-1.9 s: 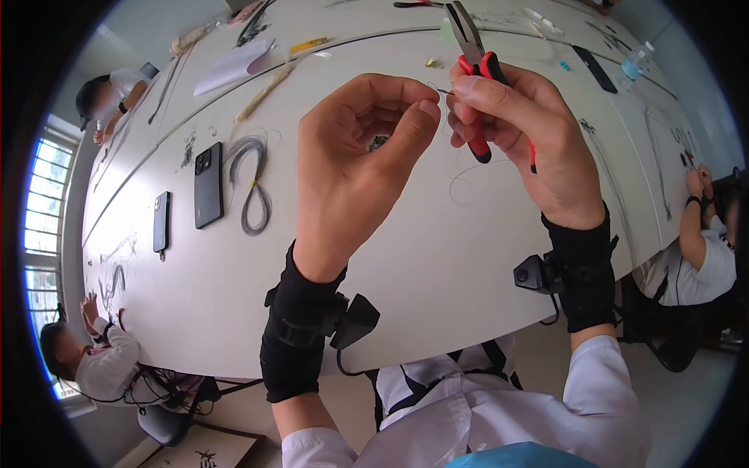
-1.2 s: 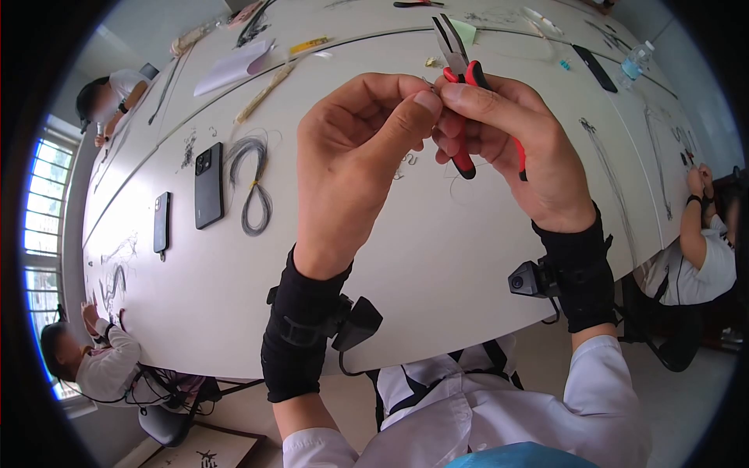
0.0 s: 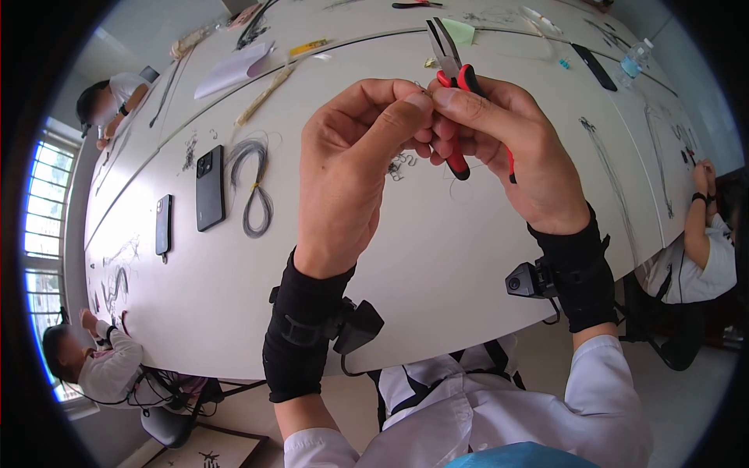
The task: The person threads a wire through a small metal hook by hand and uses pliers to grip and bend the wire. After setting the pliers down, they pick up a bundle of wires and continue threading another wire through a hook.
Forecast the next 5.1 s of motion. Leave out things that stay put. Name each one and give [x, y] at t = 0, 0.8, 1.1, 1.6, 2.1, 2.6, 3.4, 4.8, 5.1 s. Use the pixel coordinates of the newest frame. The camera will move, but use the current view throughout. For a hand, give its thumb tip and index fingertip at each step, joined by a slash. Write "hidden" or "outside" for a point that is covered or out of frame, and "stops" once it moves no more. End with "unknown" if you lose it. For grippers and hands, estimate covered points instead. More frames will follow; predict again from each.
red and black needle-nose pliers: [459, 84] [458, 81] [468, 75] [466, 76] [463, 78] [456, 83] [462, 88] [430, 243] [430, 243]
small metal hook: [424, 90] [426, 91] [427, 91] [426, 89] [427, 91] [422, 92] [413, 83] [444, 116] [452, 110]
thin wire strand: [452, 185] [456, 182] [460, 175] [461, 175] [460, 177] [453, 184] [450, 186] [463, 179] [466, 176]
left hand: [415, 101]/[427, 103] [413, 99]/[430, 102] [406, 96]/[431, 100] [404, 98]/[426, 95] [403, 97]/[429, 100] [405, 97]/[427, 101] [396, 84]/[413, 91] [427, 128]/[426, 118] [444, 127]/[435, 114]
right hand: [452, 89]/[421, 101] [448, 91]/[436, 117] [442, 93]/[440, 102] [442, 92]/[440, 105] [447, 95]/[440, 112] [448, 91]/[434, 124] [453, 90]/[435, 115] [456, 113]/[454, 114] [470, 107]/[455, 117]

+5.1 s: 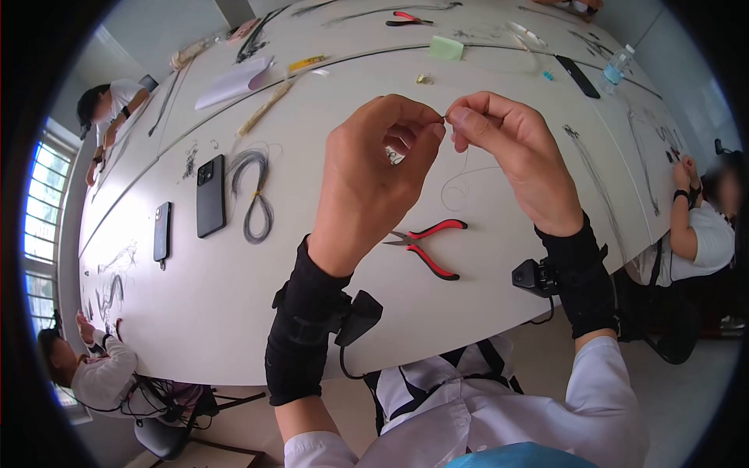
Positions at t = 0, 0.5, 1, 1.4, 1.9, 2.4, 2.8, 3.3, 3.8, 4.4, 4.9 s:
small metal hook: [445, 118] [414, 103] [450, 124] hidden hidden hidden hidden hidden hidden hidden hidden
thin wire strand: [458, 174] [469, 131] [514, 204] [530, 174] [575, 174] [597, 175] [591, 168] hidden hidden hidden hidden
left hand: [438, 133]/[430, 122] [406, 108]/[404, 116] [442, 129]/[431, 128] [418, 114]/[410, 96] [262, 96]/[275, 72] [266, 93]/[269, 73] [287, 93]/[293, 77] [157, 124]/[177, 90] [73, 210]/[86, 166] [243, 196]/[249, 191] [251, 209]/[255, 199]
right hand: [460, 114]/[447, 124] [505, 146]/[494, 161] [487, 128]/[481, 116] [661, 155]/[644, 141] unknown

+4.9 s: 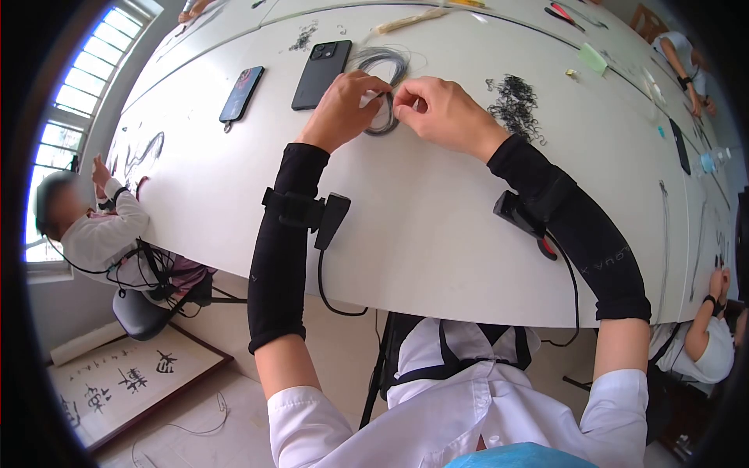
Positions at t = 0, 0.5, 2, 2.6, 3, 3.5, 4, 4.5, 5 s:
red and black needle-nose pliers: [545, 243] [545, 243] [545, 243] [545, 243] [545, 243] [602, 177] [644, 164] stops
thin wire strand: [393, 108] [509, 80] [403, 110] [374, 146] [327, 166] [390, 113] [579, 104] [577, 87] [585, 71]
left hand: [379, 99]/[386, 92] [376, 95]/[388, 85] [392, 68]/[411, 67] [275, 51]/[281, 57] [317, 94]/[316, 78] [435, 97]/[436, 83] [576, 91]/[574, 105] [528, 22]/[533, 33] [513, 0]/[533, 16]
right hand: [402, 112]/[404, 110] [655, 80]/[623, 59] [415, 92]/[406, 89] [661, 91]/[646, 87] [566, 198]/[571, 186] [596, 180]/[604, 174] [590, 109]/[586, 113] [609, 108]/[606, 113] [624, 118]/[623, 125]

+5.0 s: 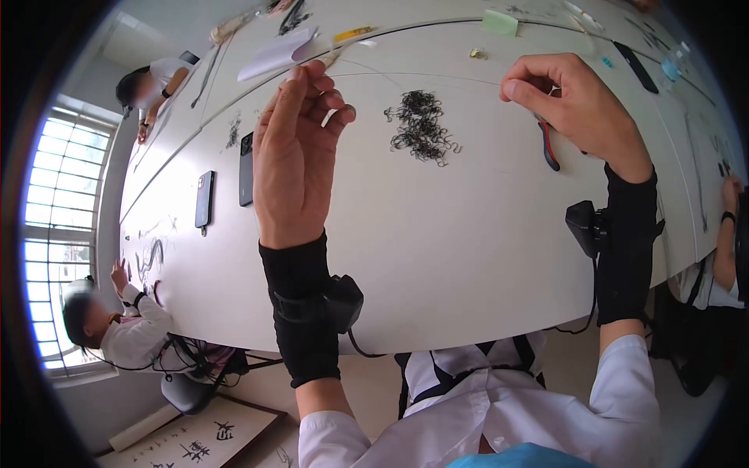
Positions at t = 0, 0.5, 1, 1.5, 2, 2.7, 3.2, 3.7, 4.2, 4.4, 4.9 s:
thin wire strand: [415, 76] [454, 117] [463, 143] [496, 184] [494, 178] [494, 181] [488, 186] [489, 187] [495, 186] [506, 181] [514, 187]
small metal hook: hidden hidden hidden hidden [397, 126] [405, 106] [417, 112] [423, 102] [447, 72] [466, 51] [483, 38]
left hand: [288, 76]/[320, 70] [434, 119]/[432, 131] [448, 139]/[449, 136] [398, 141]/[400, 131] [393, 128]/[392, 120] [398, 109]/[401, 102] [408, 108]/[410, 96] [412, 109]/[413, 99] [410, 111]/[399, 95] [436, 107]/[424, 84] [457, 132]/[451, 88]
right hand: [507, 91]/[517, 96] [465, 96]/[469, 98] [498, 54]/[471, 76] [613, 3]/[593, 17] [536, 22]/[521, 44] [438, 95]/[439, 103] [427, 113]/[423, 126] [434, 102]/[429, 115] [455, 82]/[451, 89] [476, 63]/[467, 72] [493, 49]/[480, 57]

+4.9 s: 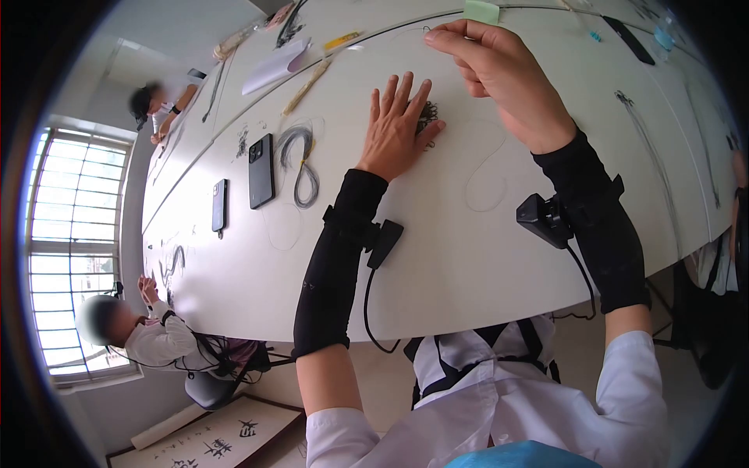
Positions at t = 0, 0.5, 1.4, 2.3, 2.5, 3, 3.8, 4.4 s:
thin wire strand: [480, 166] [464, 165] stops
small metal hook: [426, 29] [417, 78] [422, 52] [394, 81] [396, 83] [399, 86] [396, 86] [385, 83]
left hand: [439, 122]/[428, 82] [400, 93]/[393, 66] [392, 97]/[391, 95] [381, 86]/[394, 83] [382, 87]/[394, 85] [391, 92]/[400, 88] [385, 90]/[397, 90] [381, 86]/[391, 90]
right hand: [435, 37]/[429, 48] [420, 79]/[432, 94] [431, 50]/[435, 64] [401, 81]/[402, 92] [402, 87]/[404, 92] [409, 92]/[412, 93] [404, 92]/[408, 95] [406, 104]/[409, 105]

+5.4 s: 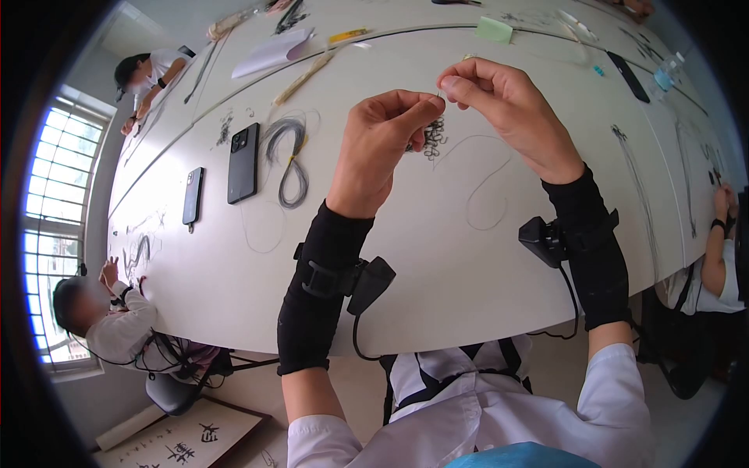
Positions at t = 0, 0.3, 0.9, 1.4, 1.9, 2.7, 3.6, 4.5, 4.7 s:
thin wire strand: [486, 178] [486, 178] [467, 188] [366, 120] [461, 168] stops
small metal hook: [441, 96] [438, 97] [400, 73] [312, 99] [439, 108] [428, 116] stops
left hand: [439, 103]/[442, 110] [440, 106]/[441, 114] [391, 77]/[400, 91] [303, 102]/[305, 98] [422, 123]/[425, 112] [422, 124]/[413, 116] [419, 129]/[416, 119] [414, 128]/[417, 117] [403, 119]/[410, 103]
right hand: [449, 85]/[443, 89] [446, 91]/[440, 95] [475, 56]/[434, 60] [547, 37]/[527, 27] [457, 97]/[441, 97] [449, 115]/[455, 118] [444, 119]/[451, 126] [434, 118]/[440, 128] [436, 112]/[441, 126]

